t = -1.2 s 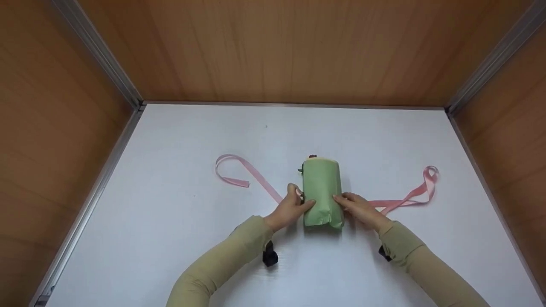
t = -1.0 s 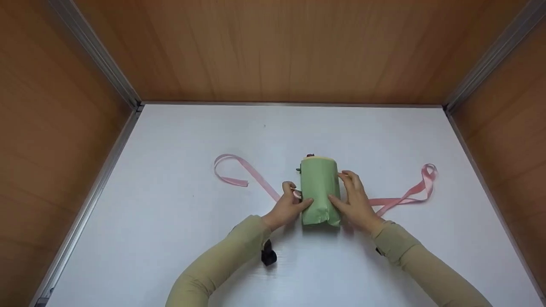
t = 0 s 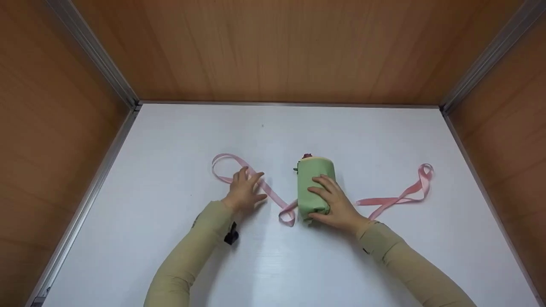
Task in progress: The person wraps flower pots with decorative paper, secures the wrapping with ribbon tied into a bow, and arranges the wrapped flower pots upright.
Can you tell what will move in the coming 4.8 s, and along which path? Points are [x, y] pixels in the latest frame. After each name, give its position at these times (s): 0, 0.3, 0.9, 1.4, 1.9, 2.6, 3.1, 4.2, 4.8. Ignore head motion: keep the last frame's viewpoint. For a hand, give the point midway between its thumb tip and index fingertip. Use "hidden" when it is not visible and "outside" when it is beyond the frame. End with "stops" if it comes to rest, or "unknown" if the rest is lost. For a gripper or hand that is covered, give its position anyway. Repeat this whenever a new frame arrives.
long pink ribbon: [288, 208] [288, 208] [293, 205] [289, 206] [297, 206] [286, 209] [290, 201] [302, 219] [318, 229]
left hand: [261, 185] [259, 187] [239, 201] [202, 203] [199, 200] [201, 199] [198, 198] [223, 197] [256, 186]

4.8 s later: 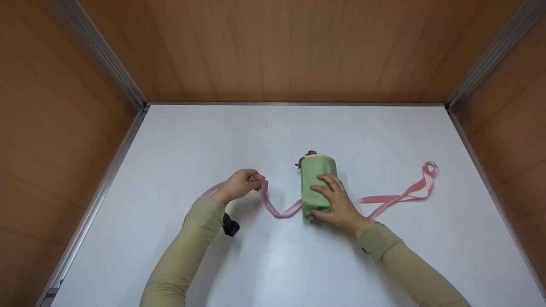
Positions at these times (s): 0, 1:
left hand: [259, 184] [307, 156]

